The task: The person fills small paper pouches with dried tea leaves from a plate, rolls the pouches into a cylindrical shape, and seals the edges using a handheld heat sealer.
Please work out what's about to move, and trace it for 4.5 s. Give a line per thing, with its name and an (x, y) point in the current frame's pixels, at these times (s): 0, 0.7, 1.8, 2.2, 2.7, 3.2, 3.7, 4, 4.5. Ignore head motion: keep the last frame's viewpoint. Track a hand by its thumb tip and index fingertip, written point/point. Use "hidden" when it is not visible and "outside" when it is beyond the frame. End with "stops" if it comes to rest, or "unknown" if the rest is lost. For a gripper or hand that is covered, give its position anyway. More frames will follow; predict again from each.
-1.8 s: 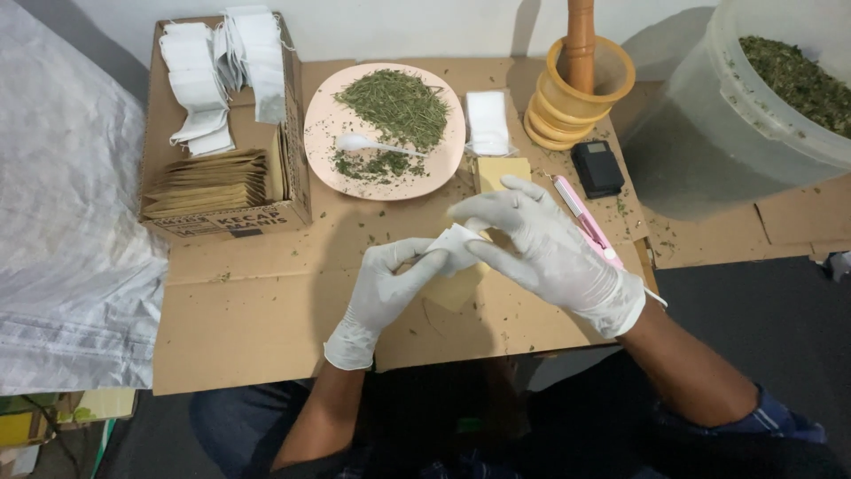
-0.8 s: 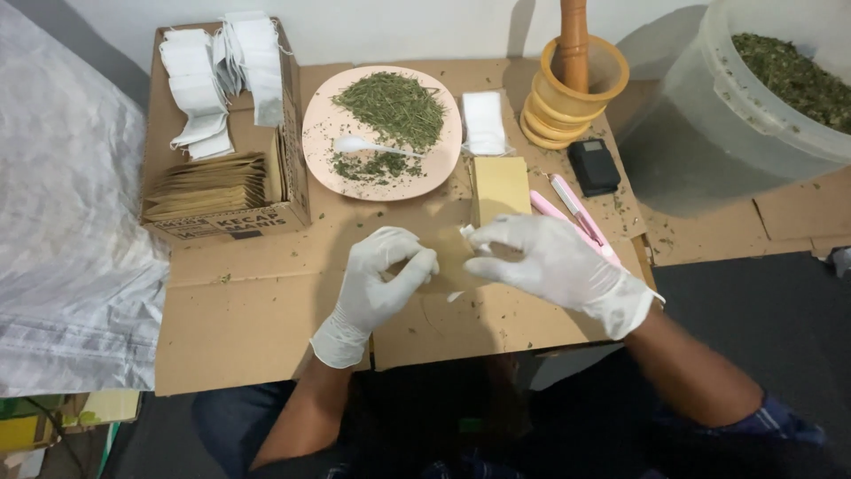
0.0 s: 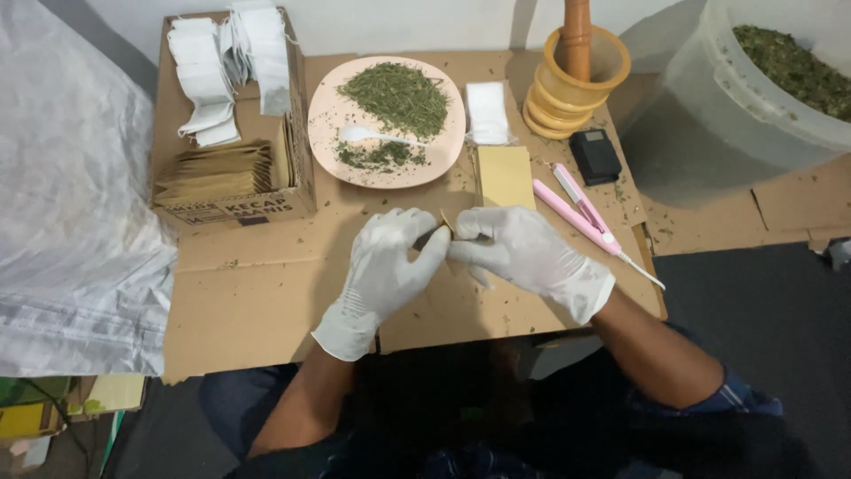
white tea bag: hidden hidden hidden hidden hidden hidden (507, 180) (497, 205) (478, 206)
brown paper pouch: (444, 232) (452, 208) (454, 237) (450, 246) (446, 252) (453, 252) (421, 227) (431, 231) (441, 238)
left hand: (450, 232)/(432, 246) (478, 223)/(448, 224) (474, 269)/(479, 180) (466, 290)/(472, 190) (460, 282)/(467, 193) (463, 277)/(472, 197) (452, 250)/(424, 190) (464, 257)/(432, 193) (474, 271)/(442, 197)
right hand: (446, 247)/(458, 254) (468, 236)/(485, 239) (474, 250)/(459, 243) (459, 261)/(452, 250) (462, 261)/(466, 255) (454, 266)/(440, 241) (522, 173)/(514, 171) (513, 196)/(506, 199) (492, 196)/(482, 199)

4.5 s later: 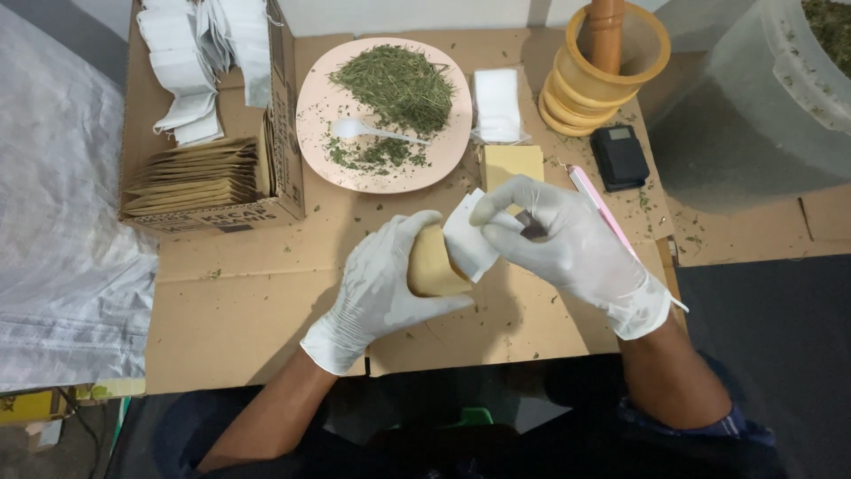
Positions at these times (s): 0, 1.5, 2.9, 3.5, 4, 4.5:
white tea bag: (476, 236) (432, 225) hidden hidden hidden hidden
brown paper pouch: (435, 263) (410, 242) (411, 240) (422, 210) (410, 239) (415, 257)
left hand: (472, 302)/(438, 217) (446, 261)/(403, 187) (430, 256)/(410, 201) (348, 195)/(359, 146) (403, 240)/(417, 217) (410, 262)/(428, 210)
right hand: (494, 224)/(481, 228) (438, 238)/(440, 193) (419, 269)/(413, 242) (450, 216)/(435, 217) (433, 263)/(406, 241) (440, 305)/(403, 263)

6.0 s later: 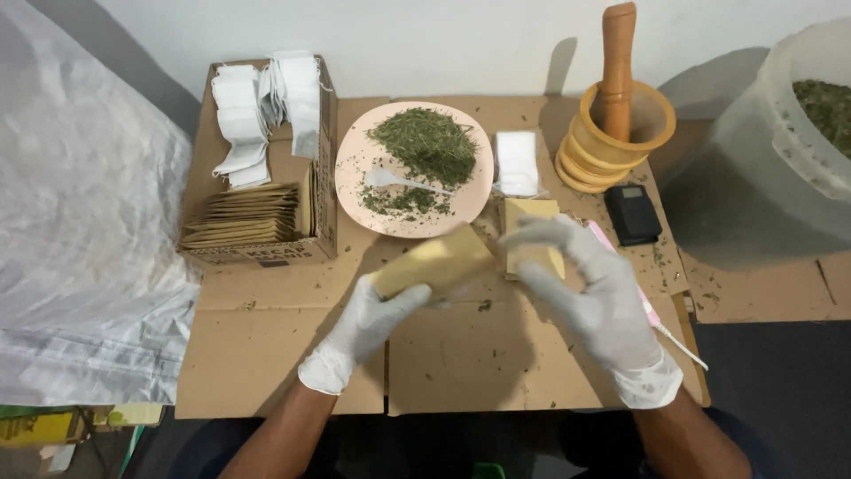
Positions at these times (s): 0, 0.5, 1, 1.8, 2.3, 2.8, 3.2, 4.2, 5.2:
brown paper pouch: (433, 265) (463, 283) (470, 321) (443, 283) (449, 309) (449, 326) (447, 317) (432, 257) (458, 275)
pink handheld heat sealer: (614, 263) (614, 263) (614, 263) (614, 263) (614, 263) (614, 263) (614, 263) (613, 265) (545, 275)
left hand: (436, 285)/(445, 257) (480, 312)/(493, 290) (456, 288)/(461, 275) (413, 259)/(414, 251) (432, 271)/(435, 264) (441, 284)/(449, 273) (431, 279)/(442, 269) (425, 262)/(432, 249) (441, 282)/(453, 273)
right hand: (501, 266)/(498, 228) (492, 273)/(504, 275) (476, 288)/(494, 289) (435, 304)/(449, 328) (459, 283)/(459, 288) (458, 291)/(452, 279) (467, 287)/(462, 286) (599, 291)/(633, 263) (541, 303)/(529, 243)

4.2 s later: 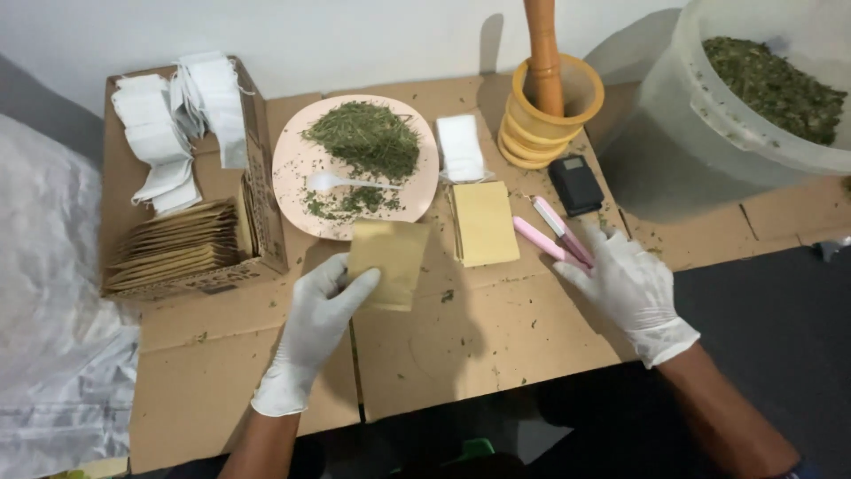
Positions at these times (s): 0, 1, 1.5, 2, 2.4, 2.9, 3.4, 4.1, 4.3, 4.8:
brown paper pouch: (386, 265) (415, 278) (431, 291) (438, 305) (441, 305) (417, 294) (424, 304) (430, 303) (432, 303) (435, 282)
pink handheld heat sealer: (564, 245) (499, 271) (479, 282) (477, 282) (477, 281) (464, 297) (456, 304) (452, 300) stops
left hand: (379, 271)/(385, 256) (399, 289)/(410, 276) (430, 307)/(435, 299) (432, 312)/(435, 301) (429, 312)/(436, 300) (437, 322)/(428, 263) (427, 322)/(427, 285) (427, 317)/(425, 279) stops
right hand: (554, 270)/(583, 238) (497, 297)/(480, 237) (476, 307)/(467, 260) (475, 301)/(466, 263) (475, 300)/(469, 266) (462, 313)/(460, 283) (459, 322)/(452, 291) (464, 316)/(451, 278) (463, 315)/(450, 281) (455, 305)/(444, 276)

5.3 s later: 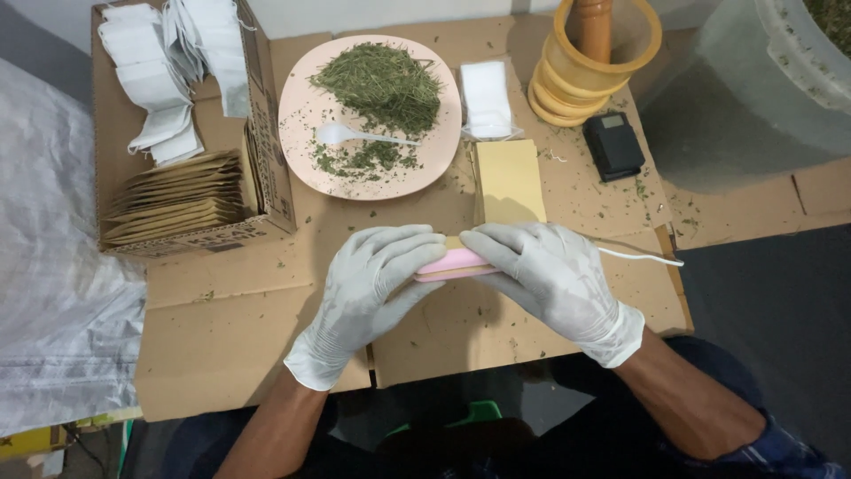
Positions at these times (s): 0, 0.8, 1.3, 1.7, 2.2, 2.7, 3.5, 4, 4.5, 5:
brown paper pouch: (452, 243) (443, 267) (440, 292) (444, 275) stops
pink handheld heat sealer: (473, 262) (470, 268) (477, 258) (483, 251) (489, 261) (488, 258) (491, 244) (492, 241) stops
left hand: (443, 278)/(445, 246) (442, 282)/(441, 245) (436, 275)/(439, 236) (432, 263)/(446, 258) (417, 257)/(436, 256) (420, 260)/(439, 256) stops
right hand: (473, 270)/(468, 248) (476, 284)/(467, 249) (478, 272)/(463, 242) (488, 261)/(474, 259) (491, 266)/(479, 273) (490, 265)/(472, 258) (487, 262)/(480, 228) (485, 260)/(482, 224) stops

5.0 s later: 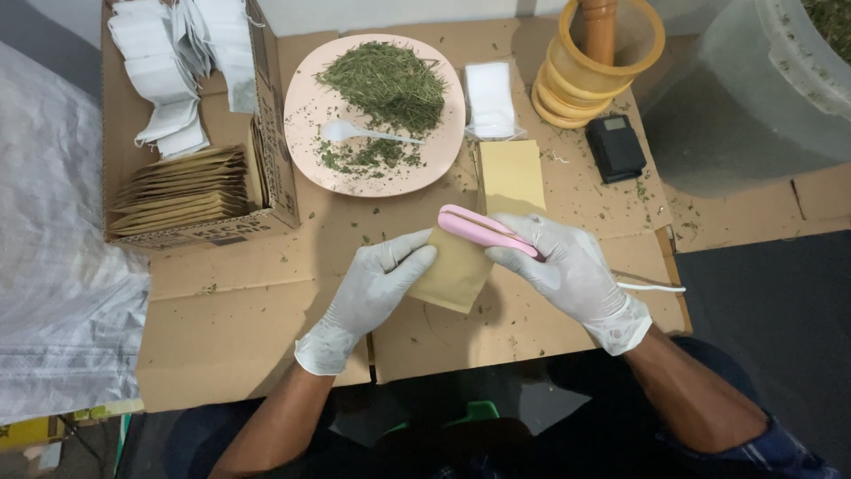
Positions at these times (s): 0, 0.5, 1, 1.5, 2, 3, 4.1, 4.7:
brown paper pouch: (452, 266) (452, 265) (453, 263) (453, 263) (453, 263) (445, 243) (426, 226) (133, 109)
pink handheld heat sealer: (493, 233) (492, 233) (493, 231) (492, 231) (493, 231) (609, 183) (587, 200) (576, 208)
left hand: (428, 251)/(445, 232) (432, 249)/(449, 230) (432, 248)/(449, 229) (432, 248)/(449, 229) (432, 248)/(449, 229) (424, 238)/(437, 219) (402, 223)/(413, 203) (75, 106)/(148, 99)
right hand: (490, 252)/(489, 217) (493, 251)/(491, 212) (494, 250)/(490, 210) (493, 249)/(489, 211) (492, 249)/(489, 210) (586, 202)/(617, 165) (563, 211)/(592, 179) (589, 196)/(601, 163)

